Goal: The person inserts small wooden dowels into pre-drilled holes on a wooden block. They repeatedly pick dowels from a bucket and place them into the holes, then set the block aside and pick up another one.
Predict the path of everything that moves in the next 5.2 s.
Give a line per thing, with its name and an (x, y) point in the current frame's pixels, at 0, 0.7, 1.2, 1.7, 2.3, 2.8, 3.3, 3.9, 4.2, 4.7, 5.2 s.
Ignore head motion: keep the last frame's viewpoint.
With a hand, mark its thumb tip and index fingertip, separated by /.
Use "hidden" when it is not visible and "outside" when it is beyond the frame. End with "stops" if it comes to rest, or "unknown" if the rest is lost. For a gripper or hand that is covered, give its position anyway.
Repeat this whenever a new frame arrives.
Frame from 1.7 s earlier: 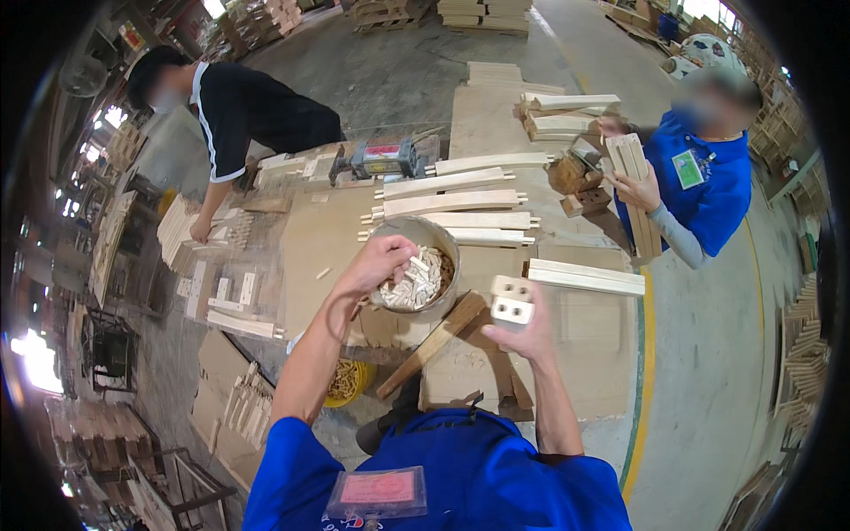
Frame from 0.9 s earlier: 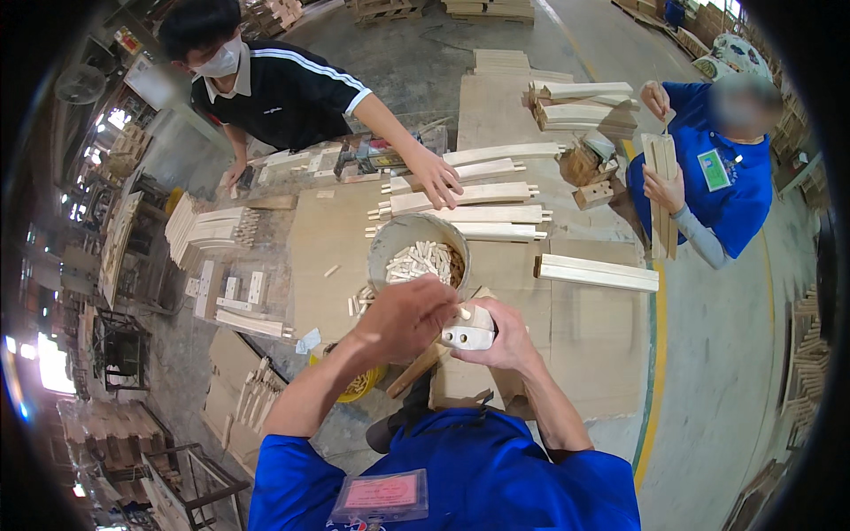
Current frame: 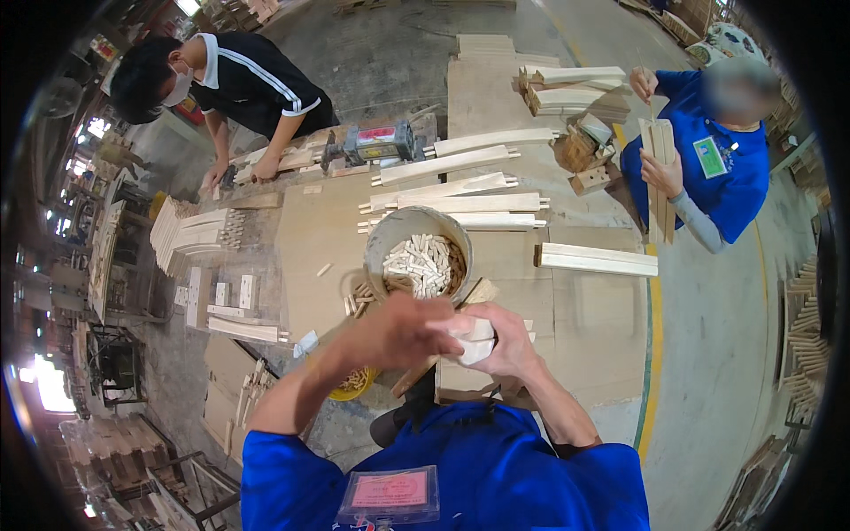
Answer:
pair of drilled wooden blocks: (474, 341) (502, 332) (487, 335) (519, 304) (493, 334) (476, 362) (544, 311) (528, 299) (505, 318) (486, 325) (562, 307)
long flat wooden stick: (438, 342) (438, 342) (438, 342) (438, 342) (438, 342) (438, 342) (438, 342) (438, 342) (438, 342) (438, 342) (459, 322)
small wooden dowel: hidden (504, 304) (487, 300) (517, 271) (479, 295) (509, 291) (536, 288) (519, 272) (486, 278) (453, 289) hidden
small wooden dowel: hidden (468, 295) (477, 316) (501, 270) hidden hidden (522, 300) (510, 284) hidden hidden hidden
small wooden dowel: hidden hidden hidden hidden (477, 333) (465, 358) (555, 292) (536, 284) (504, 288) (472, 295) hidden
small wooden dowel: hidden hidden hidden hidden hidden hidden hidden hidden (477, 316) (469, 352) hidden
left hand: (445, 340)/(451, 330) (459, 286)/(461, 286) (464, 319)/(464, 314) (432, 299)/(431, 293) (452, 335)/(469, 324) (435, 369)/(455, 356) (433, 266)/(432, 266) (420, 269)/(420, 261) (468, 316)/(475, 307) (439, 346)/(438, 343) (457, 344)/(442, 321)
right hand: (460, 355)/(465, 314) (479, 360)/(498, 308) (471, 368)/(478, 317) (501, 334)/(512, 289) (477, 371)/(479, 319) (469, 401)/(462, 352) (517, 341)/(522, 292) (499, 328)/(514, 283) (483, 339)/(498, 294) (473, 346)/(479, 302) (528, 338)/(550, 275)

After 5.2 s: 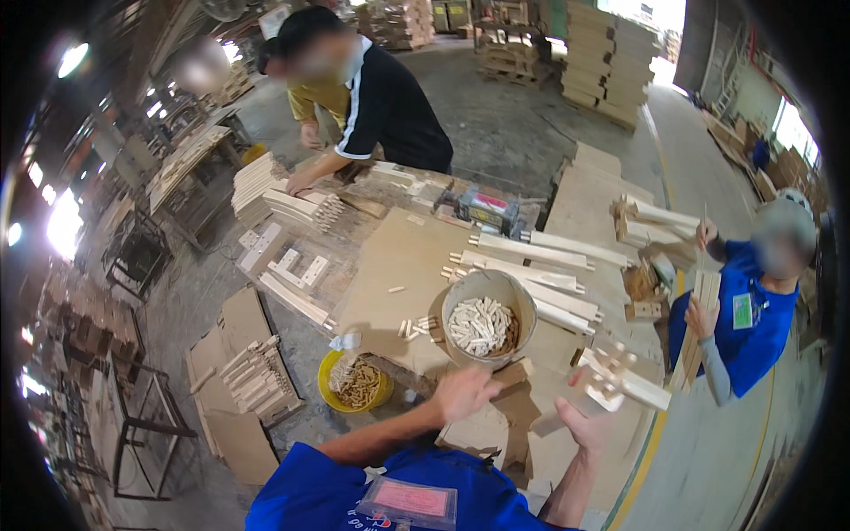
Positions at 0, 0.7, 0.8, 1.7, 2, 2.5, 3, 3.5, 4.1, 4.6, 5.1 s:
pair of drilled wooden blocks: (594, 388) (572, 393) (569, 405) (562, 387) (625, 438) (583, 437) (607, 386) (586, 395) (546, 396) (544, 399) (540, 399)
long flat wooden stick: (498, 381) (538, 317) (541, 369) (534, 295) (503, 377) (493, 393) (483, 408) stops
left hand: (489, 396)/(487, 372) (446, 371)/(462, 341) (459, 381)/(474, 358) (455, 383)/(466, 342) (464, 405)/(462, 380) (567, 472)/(614, 429) (614, 418)/(607, 352) (492, 341)/(502, 337) (485, 314)/(494, 311) (495, 312)/(503, 304) (523, 376)/(534, 368)
right hand: (560, 402)/(594, 361) (539, 406)/(573, 372) (533, 409)/(566, 376) (533, 404)/(562, 372) (645, 457)/(680, 419) (611, 417)/(591, 405) (576, 392)/(623, 376) (552, 424)/(587, 383) (523, 432)/(551, 379) (521, 437)/(547, 384) (521, 434)/(544, 384)

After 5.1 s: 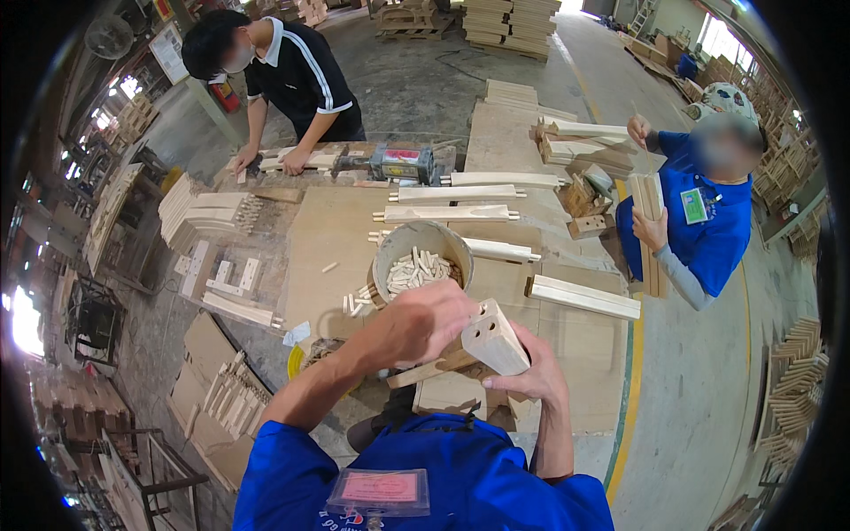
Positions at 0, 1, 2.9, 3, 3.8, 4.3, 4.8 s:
pair of drilled wooden blocks: (497, 341) (516, 345) (477, 365) (477, 364) (519, 341) (502, 340) (485, 344)
small wooden dowel: hidden hidden hidden hidden (512, 306) (489, 301) (466, 312)
small wooden dowel: hidden hidden hidden hidden hidden (426, 274) (443, 315)
left hand: (464, 323)/(473, 311) (435, 291)/(441, 291) (437, 341)/(449, 328) (439, 340)/(449, 327) (435, 294)/(436, 291) (419, 276)/(427, 270) (443, 316)/(444, 311)
right hand: (486, 383)/(497, 324) (496, 401)/(484, 323) (483, 399)/(476, 350) (482, 399)/(476, 351) (501, 381)/(511, 333) (485, 384)/(491, 344) (477, 389)/(480, 339)

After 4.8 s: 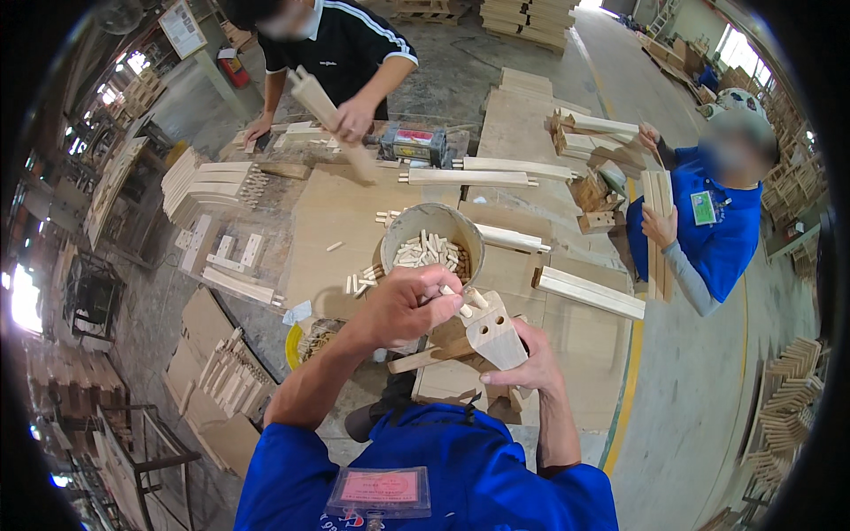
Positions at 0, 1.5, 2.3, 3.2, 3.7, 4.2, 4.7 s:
pair of drilled wooden blocks: (494, 333) (490, 317) (522, 318) (475, 365) (512, 333) (519, 337) (490, 337)
small wooden dowel: (477, 299) hidden (517, 269) (503, 281) (495, 287) (505, 288) hidden
small wooden dowel: (456, 300) (479, 261) (499, 272) (486, 286) (479, 293) (488, 292) hidden
small wooden dowel: hidden hidden hidden (459, 335) (502, 297) (515, 298) (479, 305)
small wooden dowel: hidden hidden hidden hidden hidden (463, 235) (470, 316)
left hand: (456, 302)/(457, 297) (476, 262)/(475, 262) (429, 261)/(431, 262) (436, 347)/(454, 330) (442, 277)/(439, 276) (452, 249)/(458, 242) (451, 321)/(464, 309)
right hand: (483, 379)/(489, 327) (484, 351)/(495, 298) (502, 359)/(516, 314) (472, 407)/(463, 347) (504, 368)/(510, 323) (501, 375)/(507, 336) (479, 383)/(482, 329)

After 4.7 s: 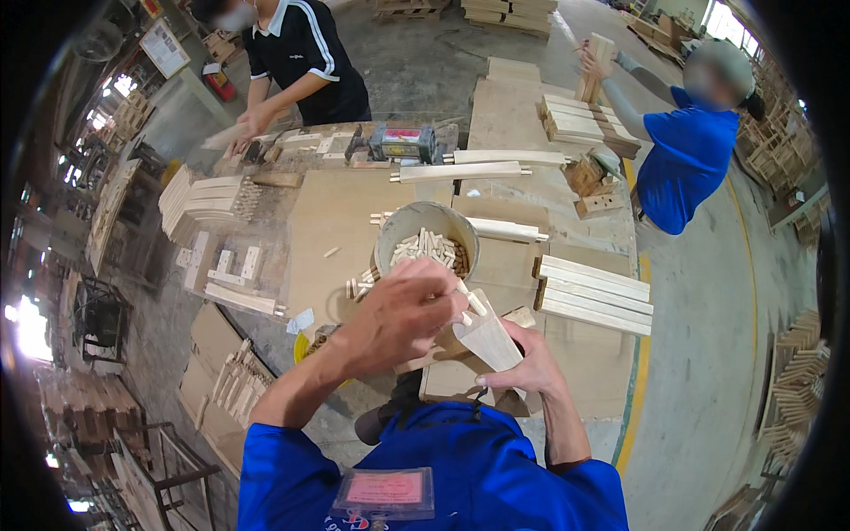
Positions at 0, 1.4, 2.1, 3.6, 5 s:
pair of drilled wooden blocks: (489, 335) (537, 359) (529, 344) (445, 186) hidden
long flat wooden stick: (458, 345) (478, 318) (410, 265) (449, 328) (449, 328)
single drilled wooden block: (595, 319) (595, 319) (595, 319) (595, 319) (567, 323)
left hand: (444, 323)/(456, 311) (384, 350)/(378, 327) (380, 350)/(374, 325) (452, 364)/(446, 341) (432, 276)/(435, 272)
right hand: (481, 382)/(481, 326) (518, 397)/(517, 344) (514, 385)/(505, 335) (417, 208)/(417, 179) (558, 323)/(564, 302)

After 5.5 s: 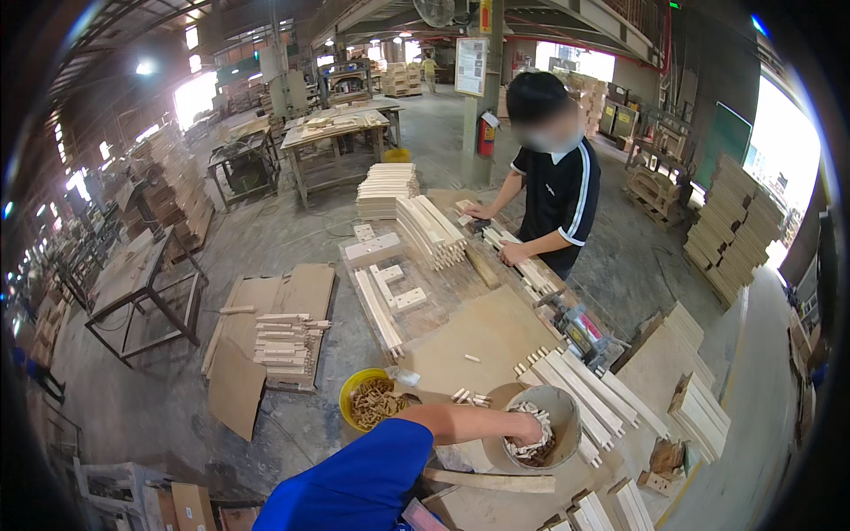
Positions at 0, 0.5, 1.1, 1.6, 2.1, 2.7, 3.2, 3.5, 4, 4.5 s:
single drilled wooden block: hidden hidden hidden (555, 518) (533, 519) (530, 502) (523, 502) (518, 499) (546, 505) (531, 502)
small wooden dowel: hidden (560, 435) (491, 442) (535, 479) (551, 509) hidden hidden hidden (567, 484) (553, 479)
left hand: (517, 442)/(519, 440) (552, 437)/(556, 436) (511, 429)/(526, 431) (524, 477)/(536, 472) (539, 500)/(551, 499) (526, 489)/(532, 482) (531, 494)/(533, 485) (528, 489)/(530, 478) (447, 411)/(453, 419) (446, 455)/(452, 452)
right hand: outside outside outside outside/(556, 513) (507, 521)/(538, 499) (496, 510)/(528, 486) (498, 510)/(529, 489) (528, 493)/(522, 482) (524, 510)/(542, 487) (497, 509)/(533, 484)

